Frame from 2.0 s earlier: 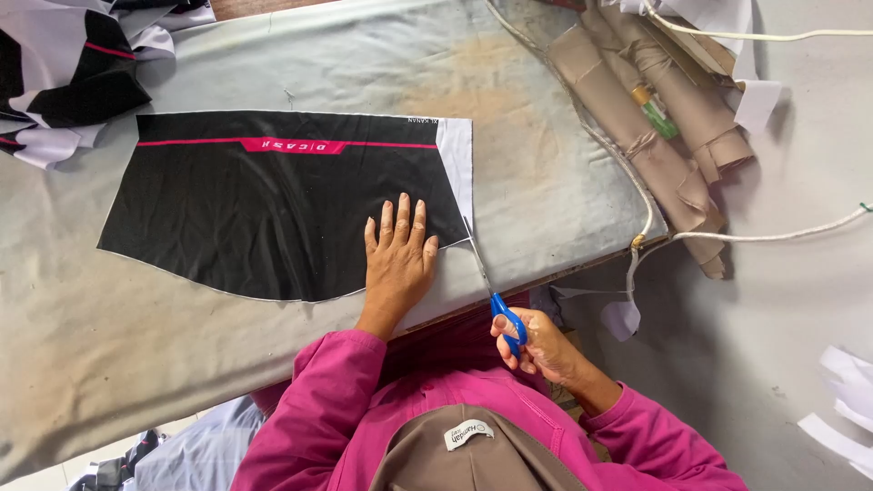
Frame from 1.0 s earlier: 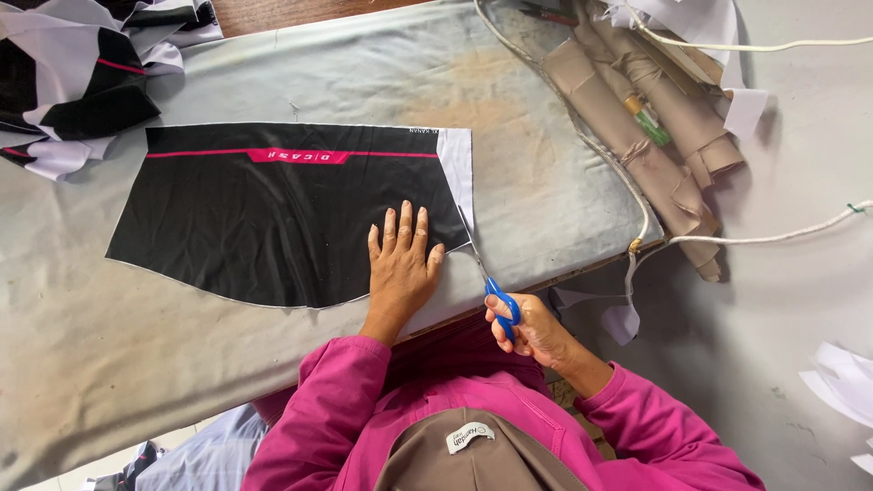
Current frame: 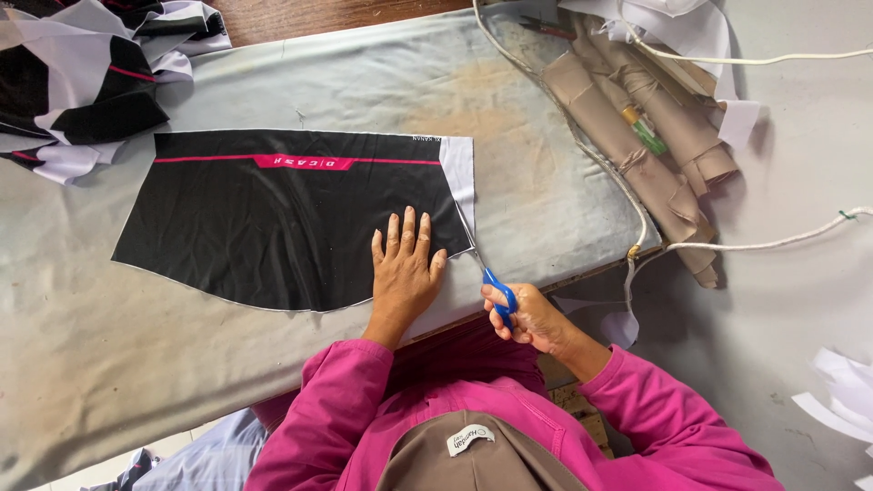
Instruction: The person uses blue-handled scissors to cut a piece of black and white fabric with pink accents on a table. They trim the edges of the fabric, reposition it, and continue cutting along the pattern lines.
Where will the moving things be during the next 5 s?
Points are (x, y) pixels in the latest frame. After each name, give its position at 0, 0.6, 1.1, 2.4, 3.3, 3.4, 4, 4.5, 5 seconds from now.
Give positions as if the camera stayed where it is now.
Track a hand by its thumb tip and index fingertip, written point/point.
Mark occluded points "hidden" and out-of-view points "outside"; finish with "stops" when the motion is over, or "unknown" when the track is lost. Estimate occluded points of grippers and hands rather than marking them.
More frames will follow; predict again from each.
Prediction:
blue-handled scissors: (487, 271) (481, 259) (475, 244) (465, 222) (436, 210) (435, 209) (432, 200) (432, 193) (465, 179)
left hand: (443, 253)/(427, 217) (443, 252)/(427, 216) (444, 254)/(427, 217) (445, 254)/(427, 218) (412, 247)/(405, 212) (404, 246)/(400, 212) (395, 245)/(391, 212) stops
right hand: (483, 283)/(486, 305) (475, 266)/(478, 288) (470, 256)/(476, 276) (458, 232)/(464, 255) (425, 213)/(420, 240) (422, 211)/(417, 238) (416, 200)/(413, 227) (420, 191)/(415, 221) (452, 178)/(451, 201)

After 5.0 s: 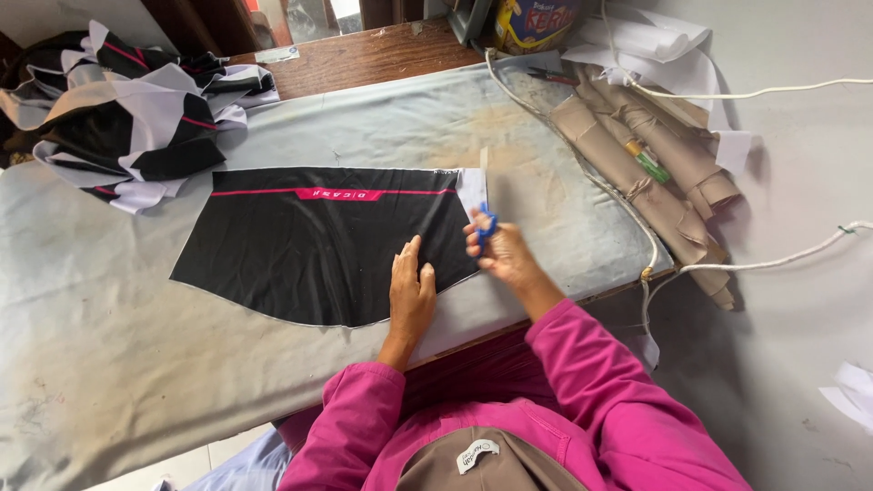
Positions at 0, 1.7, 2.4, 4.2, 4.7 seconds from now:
blue-handled scissors: (484, 209) (595, 197) stops
long black and white fabric with pink accents: (157, 134) (157, 134) (172, 117) (269, 255) (381, 254)
left hand: (425, 268)/(419, 238) outside (244, 168)/(244, 165) outside (240, 233)/(219, 222)
right hand: (473, 206)/(471, 228) (664, 152)/(666, 163) (511, 192)/(518, 174) (525, 186)/(540, 191) (551, 179)/(544, 172)

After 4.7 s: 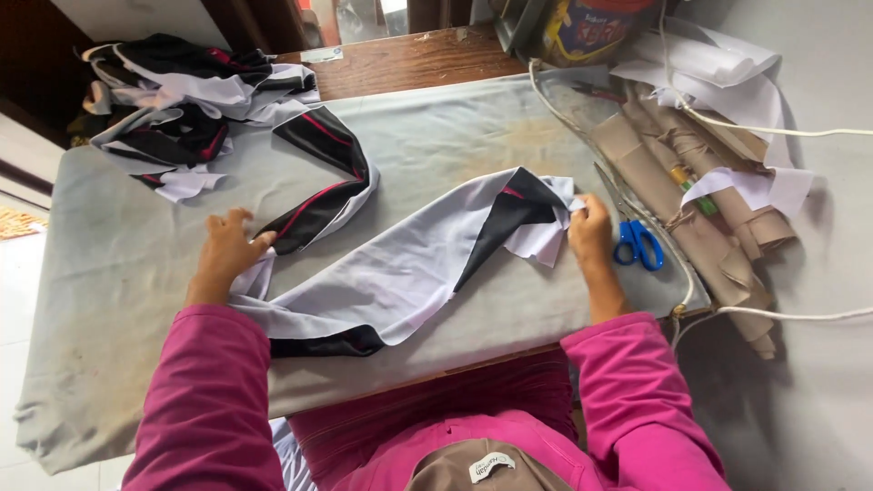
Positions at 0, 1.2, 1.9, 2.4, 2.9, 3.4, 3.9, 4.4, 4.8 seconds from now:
long black and white fabric with pink accents: (402, 266) (401, 222) (385, 183) (352, 266) (370, 269) (439, 190) (445, 188) (452, 199) (450, 205)
tapered white fabric scrap: hidden hidden hidden (404, 366) (407, 369) (428, 295) (424, 282) (411, 296) (407, 299)
left hand: (268, 236)/(250, 223) (197, 191)/(210, 188) (285, 264)/(270, 235) (168, 247)/(175, 238) (250, 186)/(241, 182) (385, 101)/(373, 57) (436, 329)/(437, 323) (409, 345)/(410, 337) (408, 335)/(402, 315)
right hand: (582, 207)/(575, 200) (580, 147)/(586, 160) (542, 194)/(541, 188) (517, 325)/(514, 322) (499, 242)/(507, 245) (558, 239)/(565, 224) (563, 258)/(566, 251) (558, 284)/(564, 277) (623, 257)/(638, 242)

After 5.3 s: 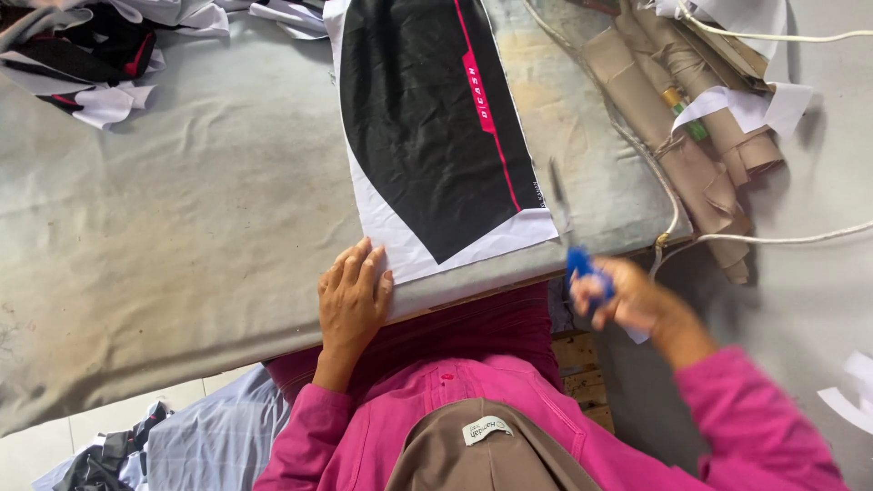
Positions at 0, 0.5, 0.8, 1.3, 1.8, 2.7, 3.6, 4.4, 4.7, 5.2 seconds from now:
blue-handled scissors: (576, 255) (485, 351) (481, 343) (468, 321) (470, 323) (465, 309) (460, 295) (452, 281) (455, 284) (441, 270)
right hand: (585, 283)/(573, 280) (499, 377)/(496, 389) (495, 365)/(484, 376) (475, 344)/(475, 356) (469, 351)/(482, 360) (461, 330)/(471, 345) (457, 315)/(469, 330) (452, 298)/(466, 313) (455, 305)/(469, 317) (442, 288)/(457, 303)

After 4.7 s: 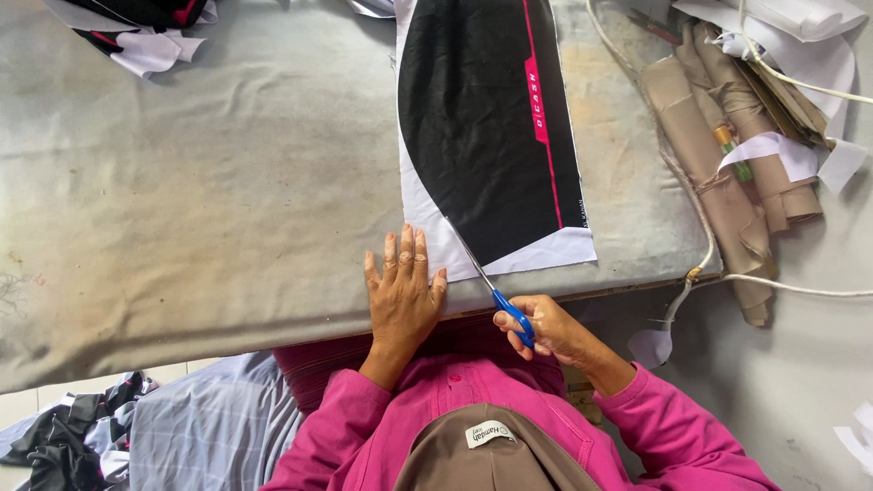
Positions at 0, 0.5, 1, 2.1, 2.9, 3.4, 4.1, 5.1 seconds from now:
blue-handled scissors: (496, 295) (485, 277) (482, 270) (464, 249) (455, 238) (448, 230) (436, 215) (424, 194)
right hand: (493, 315)/(504, 329) (482, 297)/(493, 313) (480, 287)/(489, 304) (459, 264)/(472, 283) (448, 254)/(460, 273) (442, 243)/(452, 263) (427, 223)/(436, 248) (415, 199)/(420, 228)

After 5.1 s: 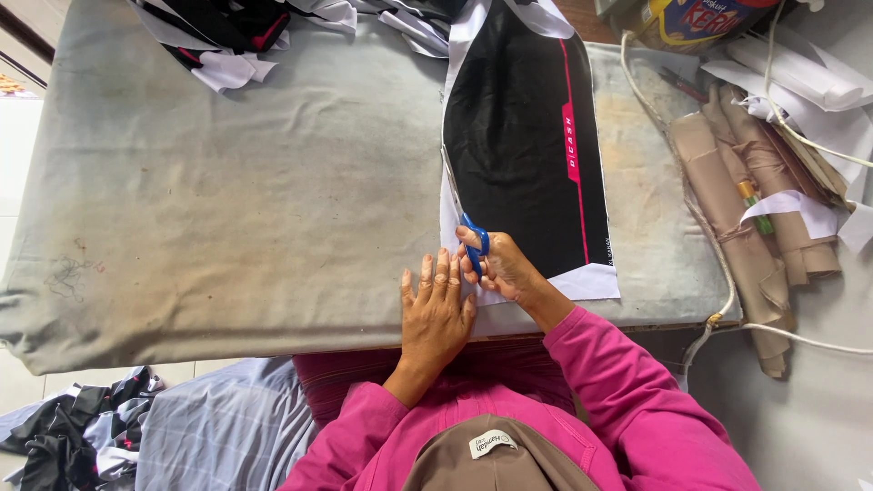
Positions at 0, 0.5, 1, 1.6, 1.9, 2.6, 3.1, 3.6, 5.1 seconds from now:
blue-handled scissors: (464, 220) (461, 212) (562, 258) (652, 297) (669, 246) (674, 248) (674, 248) (674, 248) (671, 280)
long black and white fabric with pink accents: (522, 153) (522, 153) (522, 153) (537, 158) (547, 162) (425, 273) (550, 177) (548, 195) (548, 195)
tapered white fabric scrap: (450, 241) (450, 241) (518, 390) hidden hidden hidden hidden hidden hidden
left hand: (474, 295)/(458, 257) (473, 297)/(458, 258) (477, 360)/(472, 377) (499, 257)/(482, 247) (489, 276)/(479, 271) (307, 420)/(324, 399) (389, 189)/(393, 163) (439, 273)/(439, 271) (449, 294)/(441, 259)
right hand: (458, 224)/(458, 251) (456, 218)/(457, 244) (566, 276)/(556, 293) (647, 310)/(643, 324) (670, 267)/(690, 259) (477, 93)/(484, 92) (748, 137)/(771, 129) (554, 236)/(549, 227) (669, 309)/(667, 305)

